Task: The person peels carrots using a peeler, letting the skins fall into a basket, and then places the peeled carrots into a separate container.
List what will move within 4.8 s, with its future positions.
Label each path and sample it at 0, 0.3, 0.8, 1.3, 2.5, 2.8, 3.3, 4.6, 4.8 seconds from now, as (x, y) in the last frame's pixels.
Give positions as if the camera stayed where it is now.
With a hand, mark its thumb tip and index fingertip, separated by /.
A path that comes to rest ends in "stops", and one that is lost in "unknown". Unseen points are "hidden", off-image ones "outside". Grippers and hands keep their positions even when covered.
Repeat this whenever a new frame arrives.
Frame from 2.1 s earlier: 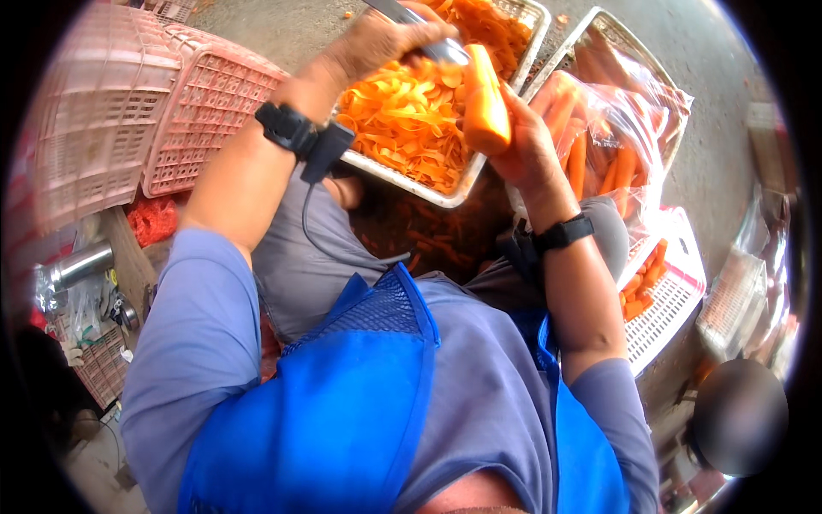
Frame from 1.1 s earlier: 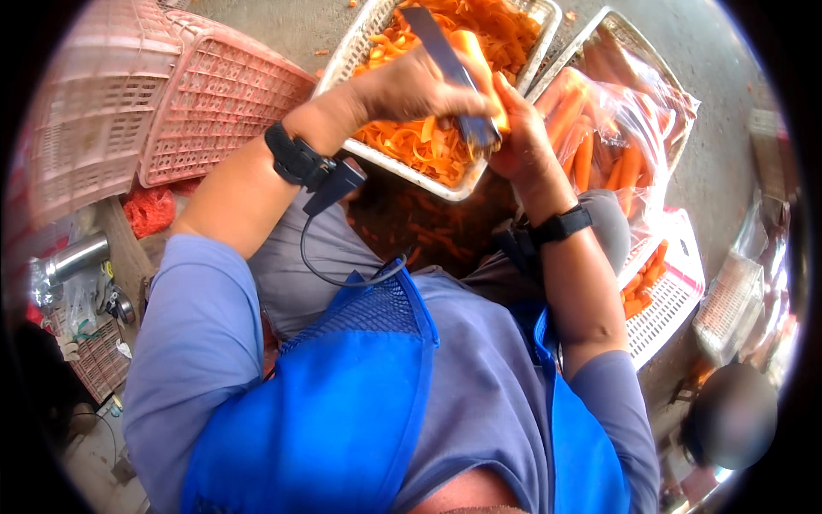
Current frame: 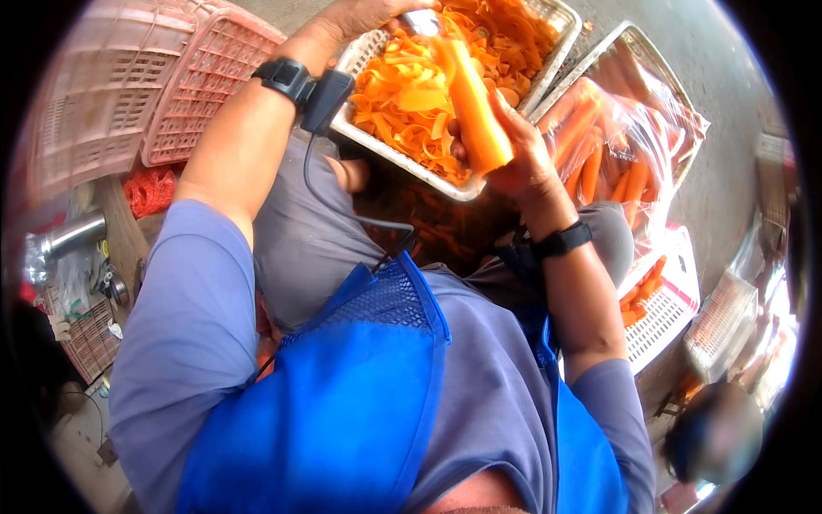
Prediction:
metal peeler knife: (416, 19) (433, 18) (406, 10) (483, 74) outside (462, 35) outside (482, 76) outside
thick carrot: (475, 105) (489, 90) (479, 104) (499, 77) (491, 97) (502, 89) (489, 94) (498, 76) (484, 96)
left hand: outside/(429, 10) (462, 23)/(464, 28) outside (513, 113)/(509, 111) outside (500, 65)/(498, 66) outside (516, 108)/(517, 106) outside
right hand: (505, 91)/(461, 95) (519, 81)/(477, 78) (507, 90)/(465, 89) (521, 90)/(484, 80) (519, 88)/(480, 84) (522, 82)/(480, 74) (518, 85)/(479, 85) (523, 82)/(482, 79) (516, 92)/(476, 91)

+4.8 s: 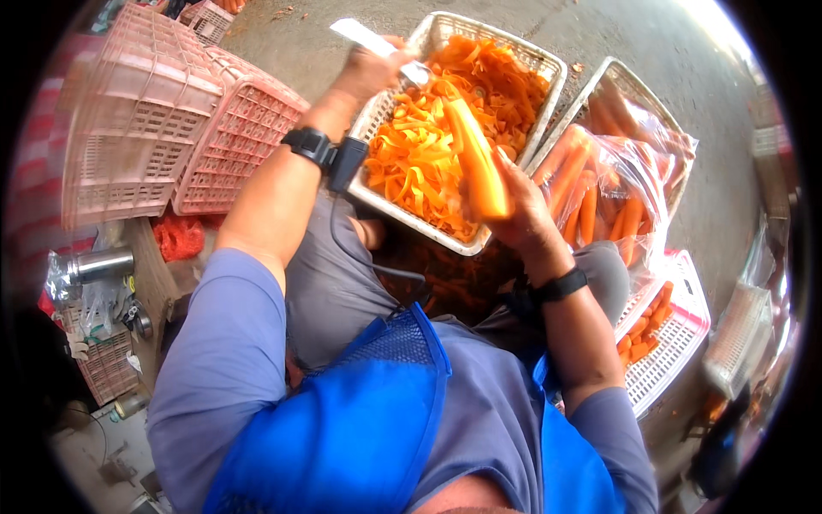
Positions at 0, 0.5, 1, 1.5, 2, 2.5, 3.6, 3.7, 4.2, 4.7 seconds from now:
metal peeler knife: (380, 49) (456, 104) (462, 107) (462, 111) (433, 75) (454, 112) (435, 98) (432, 87) (453, 113) (448, 118)
thick carrot: (478, 157) (493, 161) (499, 162) (499, 174) (490, 166) (494, 175) (484, 174) (487, 171) (492, 175) (492, 178)
left hand: (424, 58)/(425, 63) (498, 111)/(499, 115) (503, 117)/(506, 117) (506, 131)/(509, 124) (468, 77)/(472, 79) (498, 125)/(502, 121) (481, 107)/(483, 108) (472, 89)/(473, 90) (498, 121)/(498, 124) (493, 127)/(496, 128)
right hand: (506, 150)/(471, 153) (520, 140)/(483, 137) (527, 136)/(486, 130) (525, 143)/(482, 137) (514, 150)/(466, 158) (518, 146)/(478, 145) (512, 150)/(472, 153) (509, 151)/(471, 157) (517, 151)/(478, 150) (517, 156)/(478, 153)

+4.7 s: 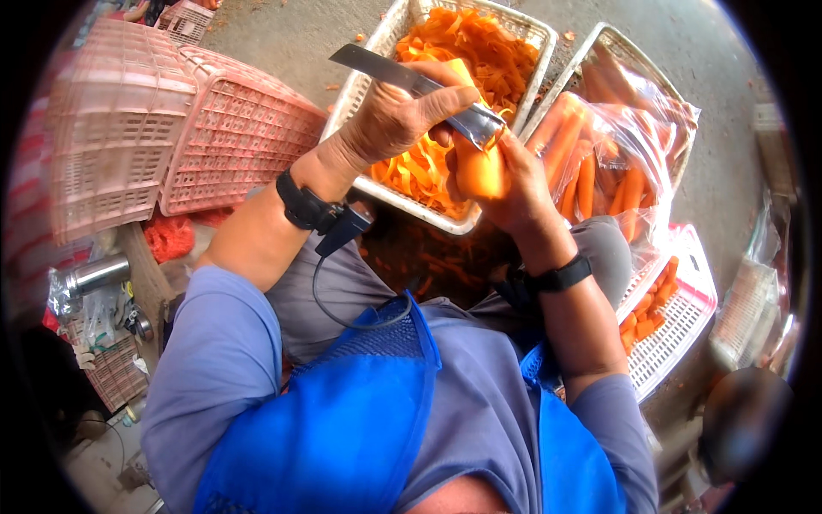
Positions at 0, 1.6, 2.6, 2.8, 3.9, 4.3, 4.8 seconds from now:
metal peeler knife: (420, 90) (380, 48) (371, 18) (368, 36) (447, 113) (397, 52) (657, 287)
thick carrot: (478, 152) (437, 125) (451, 110) (452, 112) (469, 103) (483, 71) (667, 317)
left hand: (471, 96)/(476, 98) (412, 35)/(424, 42) (389, 25)/(384, 4) (396, 22)/(420, 32) (434, 133)/(434, 128) (415, 79)/(424, 85) (637, 296)/(634, 288)
right hand: (504, 127)/(461, 126) (440, 158)/(441, 116) (449, 147)/(451, 143) (447, 146)/(461, 141) (453, 139)/(467, 131) (526, 94)/(496, 105) (637, 358)/(647, 337)

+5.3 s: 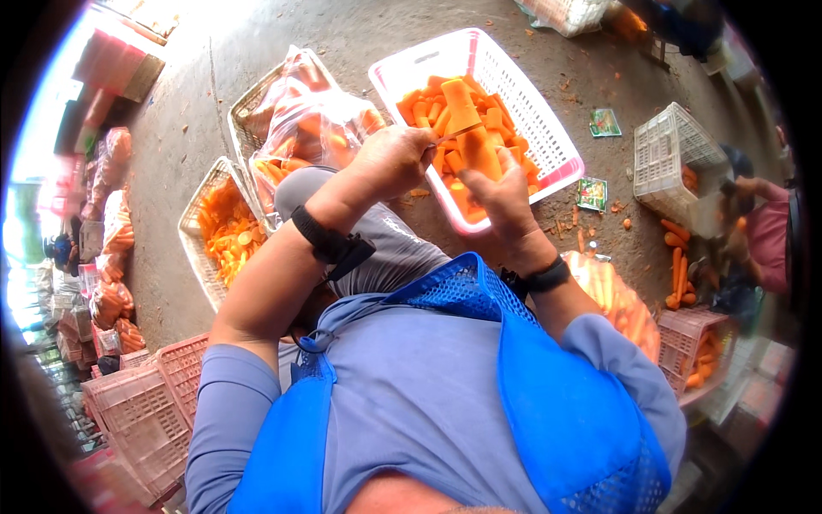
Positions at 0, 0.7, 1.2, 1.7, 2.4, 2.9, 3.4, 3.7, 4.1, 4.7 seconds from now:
metal peeler knife: (443, 139) (465, 128) (313, 146) (201, 234) (197, 286) (201, 288) (205, 274) (198, 249) (205, 241) (205, 238)
thick carrot: (471, 131) (488, 129) (505, 141) (463, 133) hidden hidden hidden hidden hidden hidden
left hand: (432, 149)/(426, 151) (459, 139)/(457, 139) (337, 168)/(342, 169) (226, 236)/(230, 231) (214, 281)/(218, 276) (218, 284)/(223, 280) (220, 273)/(224, 267) (214, 244)/(218, 238) stops
right hand: (463, 171)/(471, 152) (507, 158)/(480, 154) (502, 154)/(496, 142) (505, 119)/(504, 117) (471, 152)/(475, 120) (477, 162)/(463, 136) (444, 157)/(445, 140) (301, 134)/(299, 130) (319, 169)/(324, 154) (301, 156)/(306, 151)

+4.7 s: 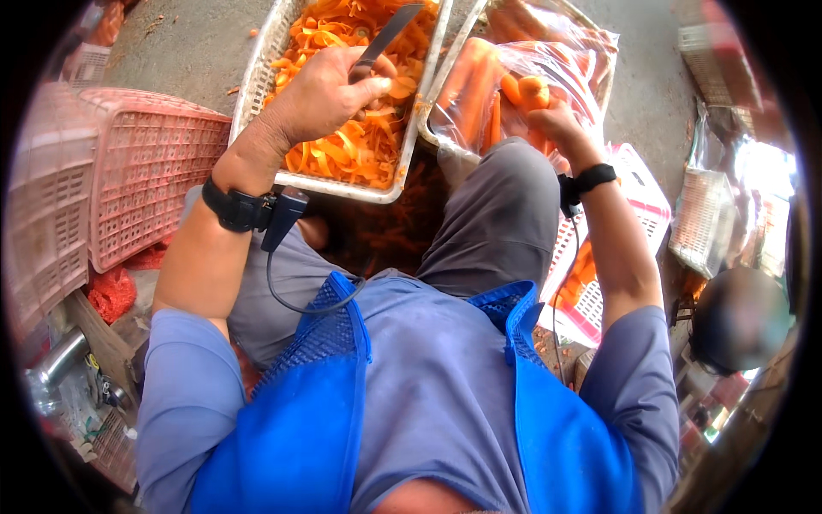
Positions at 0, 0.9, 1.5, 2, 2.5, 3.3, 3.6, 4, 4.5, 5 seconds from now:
metal peeler knife: (376, 49) (357, 70) hidden hidden (329, 65) (296, 25) (312, 49) (327, 73) (283, 39) (280, 36)
tapered carrot: (534, 100) (397, 94) (359, 140) (420, 78) (408, 68) (366, 75) (380, 64) (385, 72) (355, 85) (354, 81)
round carrot top slice: hidden hidden (361, 61) (332, 70) hidden hidden hidden hidden hidden hidden
left hand: (385, 79)/(391, 78) (343, 80)/(351, 65) (359, 89)/(364, 84) (320, 91)/(326, 80) (309, 91)/(306, 89) (321, 36)/(330, 51) (329, 65)/(330, 64) (326, 97)/(321, 106) (307, 38)/(326, 53) (309, 35)/(320, 52)
right hand: (530, 113)/(529, 108) (376, 109)/(371, 84) (352, 176)/(332, 142) (419, 50)/(410, 49) (416, 52)/(418, 46) (385, 120)/(394, 107) (396, 108)/(407, 98) (387, 115)/(394, 100) (377, 120)/(365, 106) (362, 115)/(367, 101)

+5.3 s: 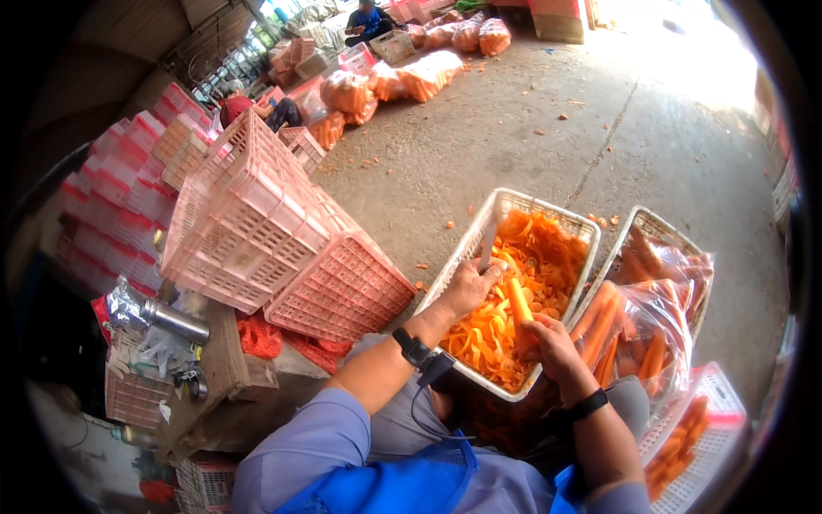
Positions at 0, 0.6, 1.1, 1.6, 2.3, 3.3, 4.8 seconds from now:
metal peeler knife: (487, 251) (526, 286) (526, 303) (520, 299) (519, 306) (491, 256) (473, 238)
tapered carrot: (520, 312) (533, 338) (531, 342) (528, 335) (523, 338) (540, 306) (537, 308)
left hand: (505, 264)/(509, 269) (551, 291)/(554, 303) (545, 324)/(546, 324) (541, 317)/(542, 318) (540, 326)/(541, 326) (520, 263)/(519, 270) (498, 242)/(497, 250)
right hand: (526, 321)/(517, 322) (545, 314)/(524, 317) (543, 308)/(527, 306) (539, 309)/(522, 310) (532, 318)/(518, 319) (555, 301)/(533, 304) (554, 305)/(532, 305)

